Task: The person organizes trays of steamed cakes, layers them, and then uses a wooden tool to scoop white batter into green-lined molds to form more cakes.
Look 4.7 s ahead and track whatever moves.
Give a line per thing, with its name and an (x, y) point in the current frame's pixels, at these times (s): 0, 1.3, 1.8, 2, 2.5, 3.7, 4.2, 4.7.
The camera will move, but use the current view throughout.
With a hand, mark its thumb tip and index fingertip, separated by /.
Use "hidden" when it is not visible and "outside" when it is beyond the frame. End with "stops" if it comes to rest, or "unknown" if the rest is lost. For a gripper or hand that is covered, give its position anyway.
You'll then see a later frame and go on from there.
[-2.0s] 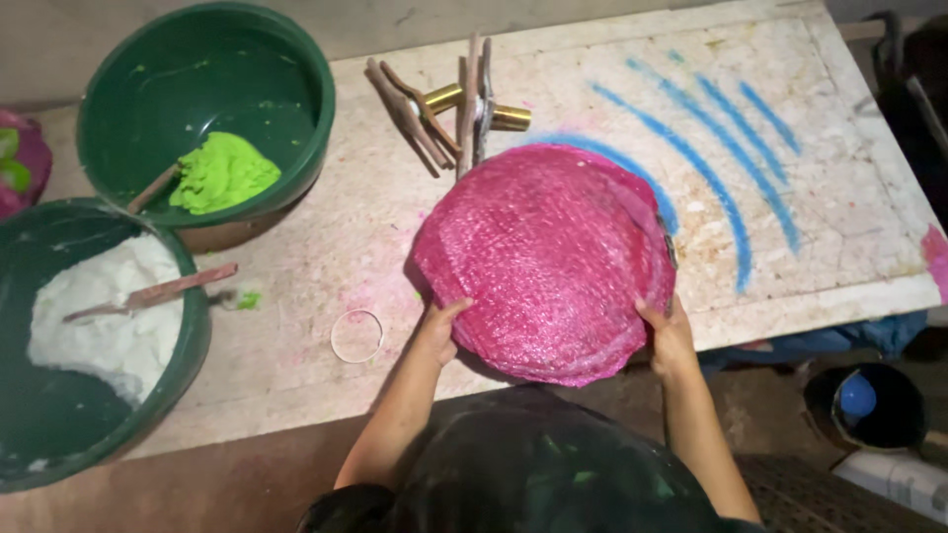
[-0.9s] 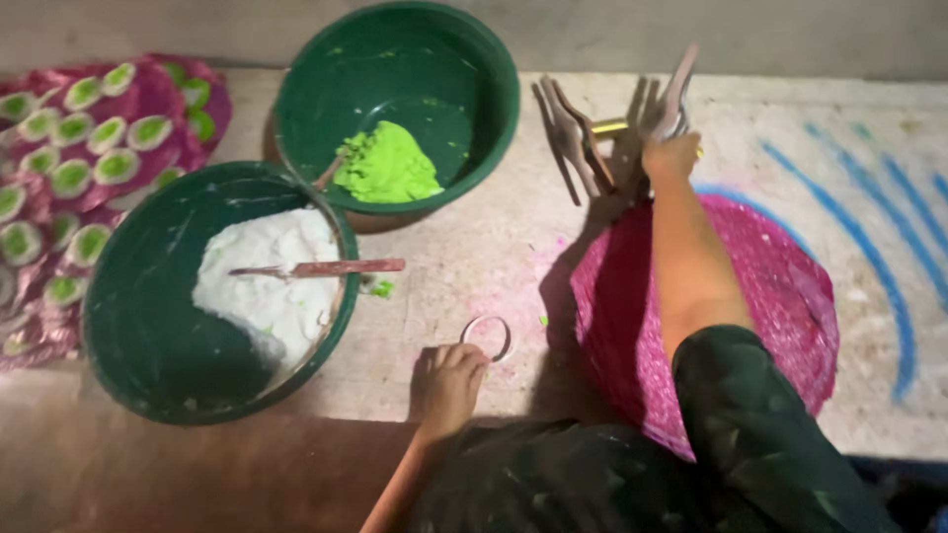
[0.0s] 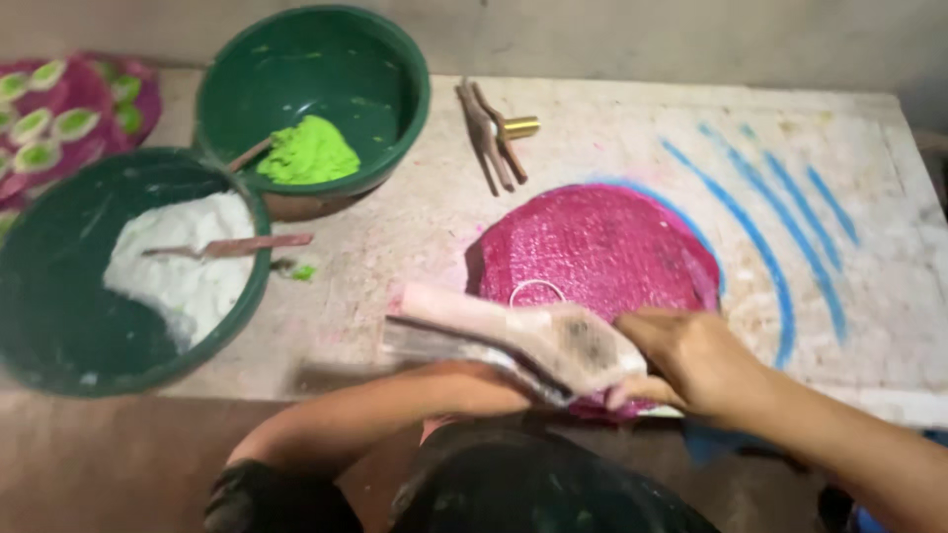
wooden dough press with brass tube and pink plunger: (541, 349) (75, 336) (110, 297) (137, 302) (123, 307) (38, 337) (18, 337) (70, 322)
spatula with reddish wooden handle: (230, 246) (230, 246) (230, 246) (230, 246) (230, 246) (306, 224) (336, 291) (224, 200)
left hand: (613, 395)/(606, 391) (127, 375)/(151, 354) (113, 346)/(131, 325) (146, 342)/(160, 313) (145, 344)/(107, 292) (74, 331)/(50, 331) (56, 327)/(12, 323) (100, 326)/(56, 285)
right hand: (612, 410)/(626, 350) (108, 281)/outside (140, 274)/(100, 235) (106, 195)/(72, 184) (122, 258)/(46, 251) (242, 256)/(206, 262) (287, 320)/(252, 327) (136, 250)/(141, 242)

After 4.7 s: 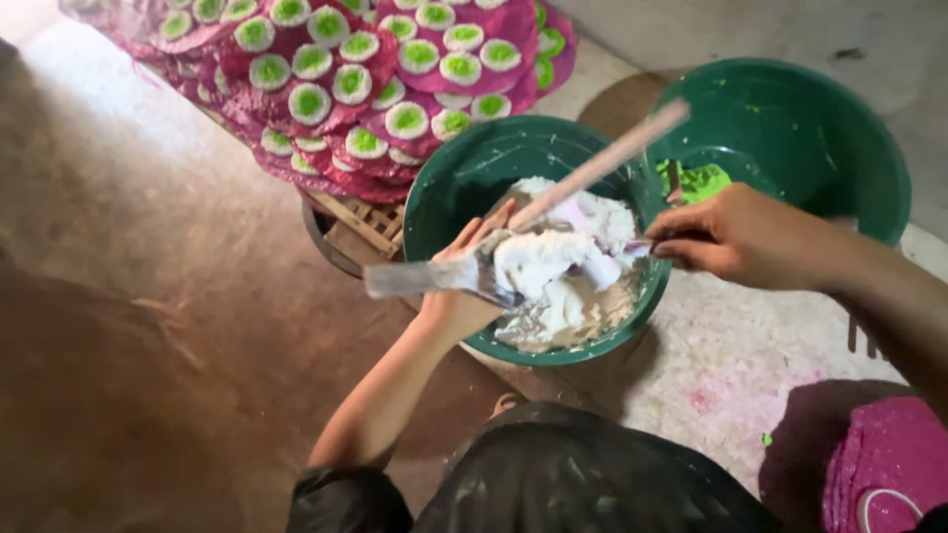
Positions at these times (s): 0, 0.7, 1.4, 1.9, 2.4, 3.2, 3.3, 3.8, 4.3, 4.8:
wooden dough press with brass tube and pink plunger: (507, 264) (523, 244) (525, 256) (515, 249) (471, 203) (465, 210) (575, 246) (627, 351) (730, 329) outside
spatula with reddish wooden handle: (704, 237) (673, 251) (667, 254) (654, 262) (569, 292) (565, 274) stops
left hand: (527, 282)/(531, 233) (538, 275)/(528, 217) (542, 278)/(535, 240) (527, 263)/(523, 210) (483, 211)/(454, 154) (493, 222)/(493, 216) (548, 314)/(586, 279) (621, 353)/(630, 306) (711, 366)/(732, 305) (939, 327)/outside
right hand: (655, 260)/(638, 244) (584, 269)/(586, 262) (590, 281)/(587, 275) (577, 275)/(574, 265) (569, 299)/(547, 260) (583, 281)/(594, 209) (691, 240)/(684, 149) (696, 389)/(710, 367) (856, 446)/(767, 340) outside

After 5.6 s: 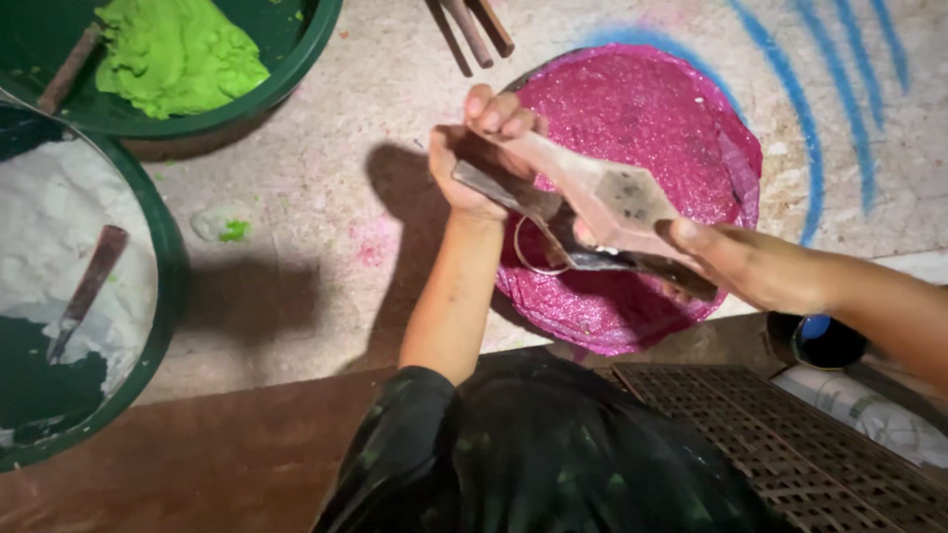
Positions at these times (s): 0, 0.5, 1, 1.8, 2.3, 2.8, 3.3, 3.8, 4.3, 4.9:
thin white ring mold: (544, 244) (544, 244) (544, 244) (555, 221) (555, 219) (560, 178) (551, 148) (537, 160) stops
wooden dough press with brass tube and pink plunger: (600, 212) (602, 210) (579, 191) (767, 212) (778, 224) (783, 217) (701, 205) (579, 123) (573, 136) (567, 132)
left hand: (438, 127)/(472, 119) (453, 124)/(483, 124) (426, 91)/(465, 97) (527, 276)/(553, 250) (550, 262)/(532, 181) (555, 231)/(521, 131) (553, 162)/(524, 86) (430, 15)/(464, 40) (452, 61)/(471, 72) (445, 42)/(471, 62)
right hand: (675, 222)/(654, 252) (656, 229)/(666, 268) (631, 219)/(641, 267) (866, 277)/(725, 256) (870, 300)/(736, 252) (874, 295)/(735, 248) (772, 247)/(702, 244) (639, 134)/(644, 194) (624, 140)/(645, 188) (622, 145)/(626, 185)

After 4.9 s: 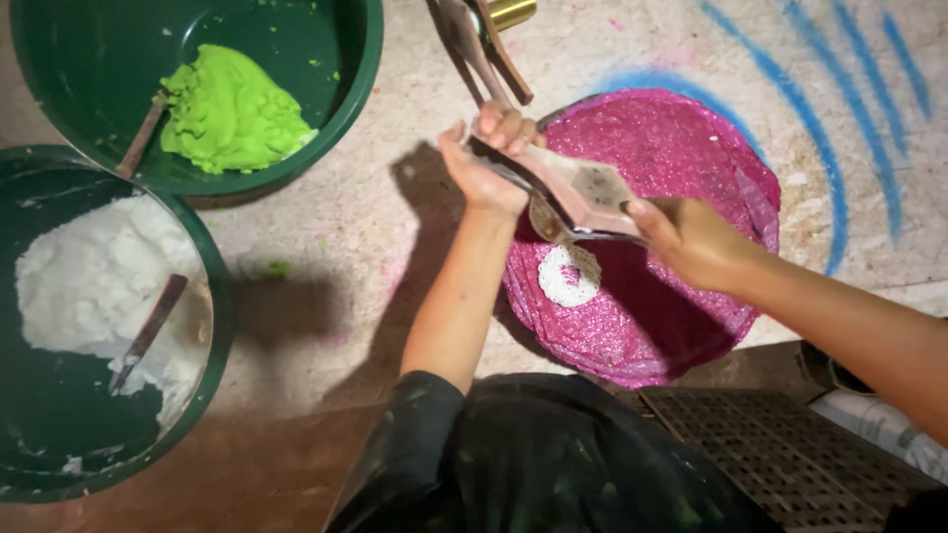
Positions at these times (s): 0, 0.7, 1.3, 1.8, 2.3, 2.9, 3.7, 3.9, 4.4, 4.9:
thin white ring mold: (557, 216) (565, 197) (627, 164) (627, 164) hidden hidden hidden hidden hidden hidden
wooden dough press with brass tube and pink plunger: (581, 192) (826, 230) (722, 389) outside (123, 473) outside outside outside outside outside
spatula with reddish wooden handle: (150, 332) (150, 332) (150, 332) (150, 332) (150, 332) (150, 332) (100, 275) (152, 273) (156, 325) (5, 289)
left hand: (462, 115)/(486, 134) (580, 215)/(526, 141) (771, 453)/(777, 432) outside/(501, 522) (161, 476)/(225, 455) outside outside outside outside outside
right hand: (636, 204)/(642, 238) (902, 294)/(798, 259) (804, 497)/(844, 404) outside (141, 397)/(52, 421) outside (61, 341)/(55, 333) (106, 336)/(98, 332) (95, 395)/(104, 378) outside

